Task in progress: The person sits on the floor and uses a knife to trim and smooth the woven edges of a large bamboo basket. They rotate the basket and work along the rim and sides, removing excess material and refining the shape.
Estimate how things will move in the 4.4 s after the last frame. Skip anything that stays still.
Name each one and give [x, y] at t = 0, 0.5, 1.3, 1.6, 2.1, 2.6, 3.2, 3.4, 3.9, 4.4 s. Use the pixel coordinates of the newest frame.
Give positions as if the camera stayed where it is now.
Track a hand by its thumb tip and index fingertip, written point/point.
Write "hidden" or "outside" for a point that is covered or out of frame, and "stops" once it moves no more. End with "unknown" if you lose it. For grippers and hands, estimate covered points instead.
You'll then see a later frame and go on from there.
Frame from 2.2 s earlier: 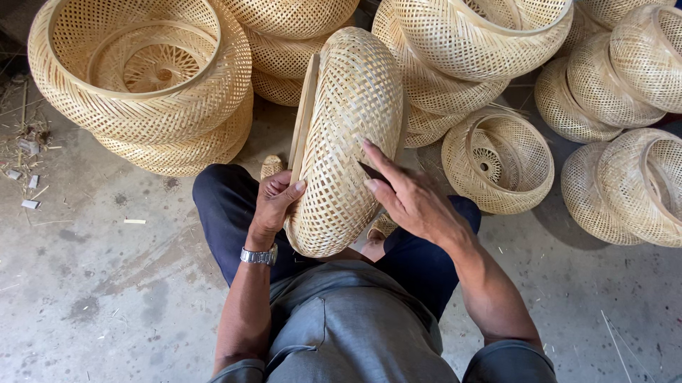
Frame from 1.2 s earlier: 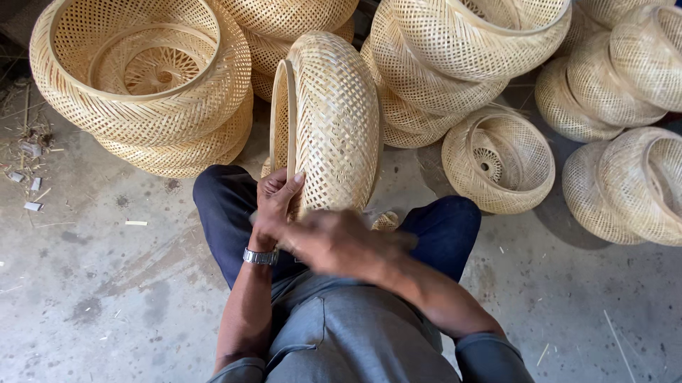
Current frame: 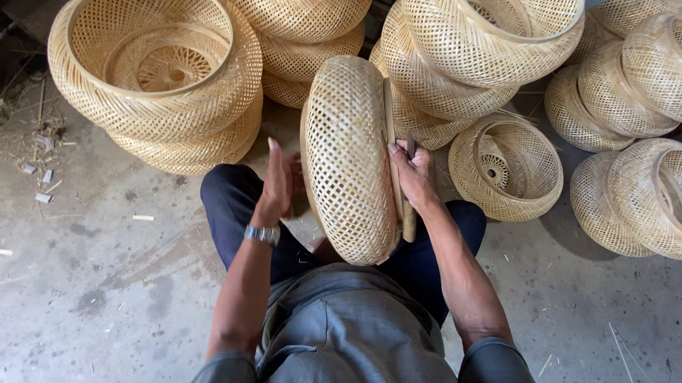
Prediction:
round woven bamboo basket: [350, 160] [358, 131] [368, 98] [368, 98] [361, 111] [354, 125] [352, 134] [348, 138] [349, 144] [344, 147]
wooden-handled knife: [409, 200] [415, 203] [417, 213] [416, 218] [415, 231] [411, 250] [434, 213] [428, 209] [412, 209] [407, 209]
left hand: [272, 144]/[310, 154] [302, 85]/[324, 85] [312, 86]/[332, 94] [318, 104]/[338, 110] [334, 142]/[339, 138] [358, 191]/[348, 173] [363, 209]/[354, 187] [350, 204]/[346, 189] [296, 180]/[312, 191] [268, 160]/[292, 178]
right hand: [391, 146]/[385, 151] [407, 155]/[405, 150] [410, 166]/[405, 163] [408, 173]/[401, 163] [410, 185]/[399, 175] [416, 207]/[405, 203] [437, 164]/[422, 165] [426, 162]/[417, 170] [408, 168]/[399, 167] [396, 174]/[390, 168]

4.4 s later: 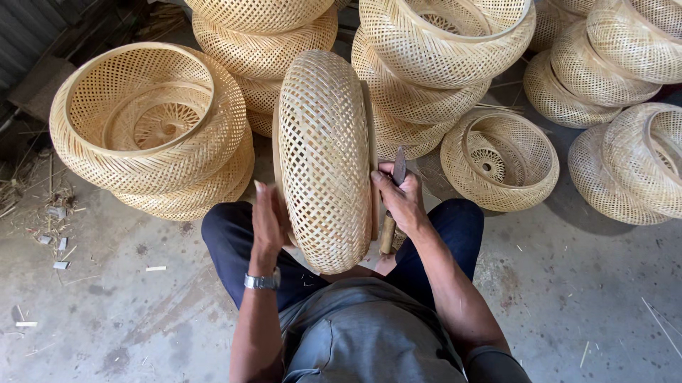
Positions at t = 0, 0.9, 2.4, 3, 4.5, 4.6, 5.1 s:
round woven bamboo basket: [324, 160] [346, 155] [333, 158] [324, 158] [328, 157] [328, 157] [337, 156]
wooden-handled knife: [392, 207] [411, 219] [406, 164] [439, 193] [431, 185] [429, 186] [420, 190]
left hand: [258, 184]/[284, 198] [289, 91]/[303, 95] [361, 185]/[356, 186] [378, 195]/[368, 186] [361, 201]/[354, 194] [353, 200]/[352, 199] [297, 179]/[327, 178]
right hand: [376, 176]/[370, 172] [396, 191]/[392, 184] [410, 171]/[408, 132] [375, 186]/[363, 139] [413, 137]/[412, 158] [412, 139]/[414, 160] [408, 148]/[399, 153]

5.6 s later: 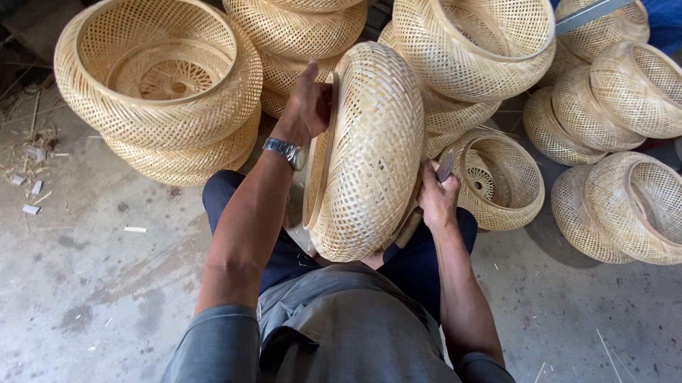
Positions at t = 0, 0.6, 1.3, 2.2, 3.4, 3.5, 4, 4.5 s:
round woven bamboo basket: [365, 152] [371, 102] [336, 94] [335, 117] [346, 150] [336, 147] [343, 133] [359, 140]
wooden-handled knife: [424, 205] [416, 216] [410, 214] [431, 201] [442, 195] [453, 204] [434, 268] [455, 259]
left hand: [309, 61]/[332, 88] [341, 69]/[350, 66] [363, 146]/[349, 116] [362, 181]/[345, 151] [355, 153]/[356, 137] [351, 143]/[348, 132] [370, 122]/[362, 103] [393, 129]/[389, 110]
right hand: [426, 163]/[420, 177] [419, 167]/[415, 184] [413, 171]/[407, 184] [442, 147]/[419, 156] [441, 143]/[434, 147] [457, 154]/[447, 158] [455, 231]/[436, 225] [496, 230]/[476, 209]

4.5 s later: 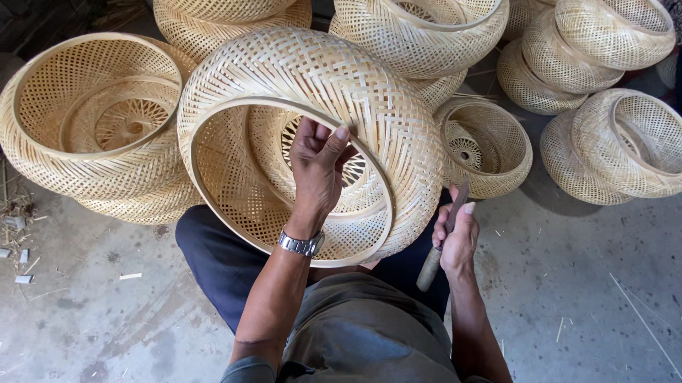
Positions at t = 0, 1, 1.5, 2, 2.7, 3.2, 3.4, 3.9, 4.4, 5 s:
round woven bamboo basket: [311, 146] [282, 131] [289, 143] [298, 158] [304, 163] [305, 163] [305, 166] [306, 169] [305, 168] [304, 162]
wooden-handled knife: [441, 240] [415, 170] [396, 112] [466, 126] [473, 125] [508, 129] [484, 117] [422, 86] [359, 54] [412, 101]
left hand: [342, 128]/[335, 109] [316, 124]/[291, 97] [295, 123]/[281, 100] [308, 137]/[296, 112] [310, 145]/[299, 118] [309, 147]/[299, 121] [308, 149]/[299, 124] [309, 154]/[300, 130] [307, 151]/[299, 128] [300, 142]/[297, 121]
right hand: [473, 204]/[454, 185] [414, 181]/[415, 149] [392, 134]/[387, 83] [390, 143]/[356, 98] [394, 151]/[354, 130] [422, 111]/[400, 80] [427, 91]/[411, 61] [404, 73]/[388, 38] [363, 71]/[350, 33] [406, 120]/[396, 91]

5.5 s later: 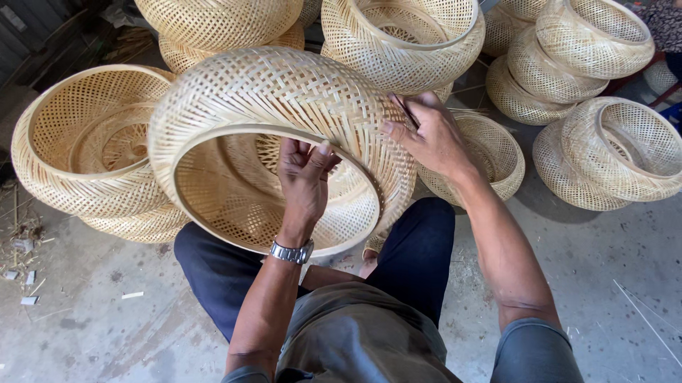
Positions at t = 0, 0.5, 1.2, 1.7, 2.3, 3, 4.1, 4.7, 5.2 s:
round woven bamboo basket: [282, 149] [234, 124] [203, 138] [192, 141] [189, 141] [191, 141] [181, 135] [177, 131] [195, 141]
wooden-handled knife: [409, 115] [417, 152] [378, 113] [390, 127] [413, 102] hidden [409, 99] [383, 209] [296, 95]
left hand: [325, 145]/[315, 128] [290, 125]/[274, 104] [251, 137]/[237, 130] [247, 134]/[235, 126] [238, 132]/[223, 120] [231, 131]/[214, 118] [210, 110]/[197, 95] [196, 103]/[186, 97] [238, 115]/[227, 102]
right hand: [385, 132]/[392, 106] [369, 105]/[377, 70] [346, 109]/[353, 57] [312, 140]/[285, 76] [302, 127]/[249, 90] [304, 61]/[256, 13] [302, 116]/[246, 108] [305, 251]/[264, 258] [298, 115]/[243, 34]

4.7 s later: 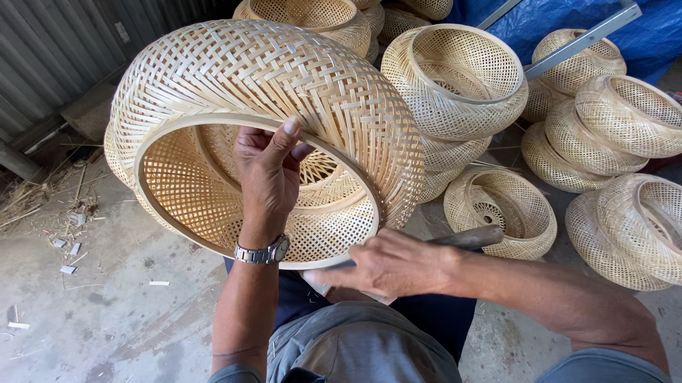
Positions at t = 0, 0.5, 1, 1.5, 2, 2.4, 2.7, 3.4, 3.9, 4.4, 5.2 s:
round woven bamboo basket: [267, 143] [277, 153] [280, 155] stops
wooden-handled knife: [426, 247] [377, 131] [452, 149] [459, 147] [456, 148] [454, 149] [463, 150] [482, 146] [475, 140] [463, 148] [375, 127]
left hand: [289, 124]/[282, 118] [317, 140]/[311, 128] [323, 145]/[316, 132] [322, 146]/[316, 132] [315, 145]/[308, 135] [320, 150]/[313, 141] [320, 150]/[315, 139] [318, 153]/[311, 144] [321, 155]/[314, 147] [313, 155]/[307, 144] [313, 151]/[306, 141]
right hand: [344, 272]/[307, 269] [372, 148]/[351, 79] [368, 149]/[343, 86] [367, 148]/[336, 111] [371, 153]/[343, 106] [364, 155]/[334, 99] [363, 153]/[329, 117] [378, 154]/[342, 112] [370, 156]/[331, 119] [354, 147]/[322, 111] [365, 141]/[352, 84]

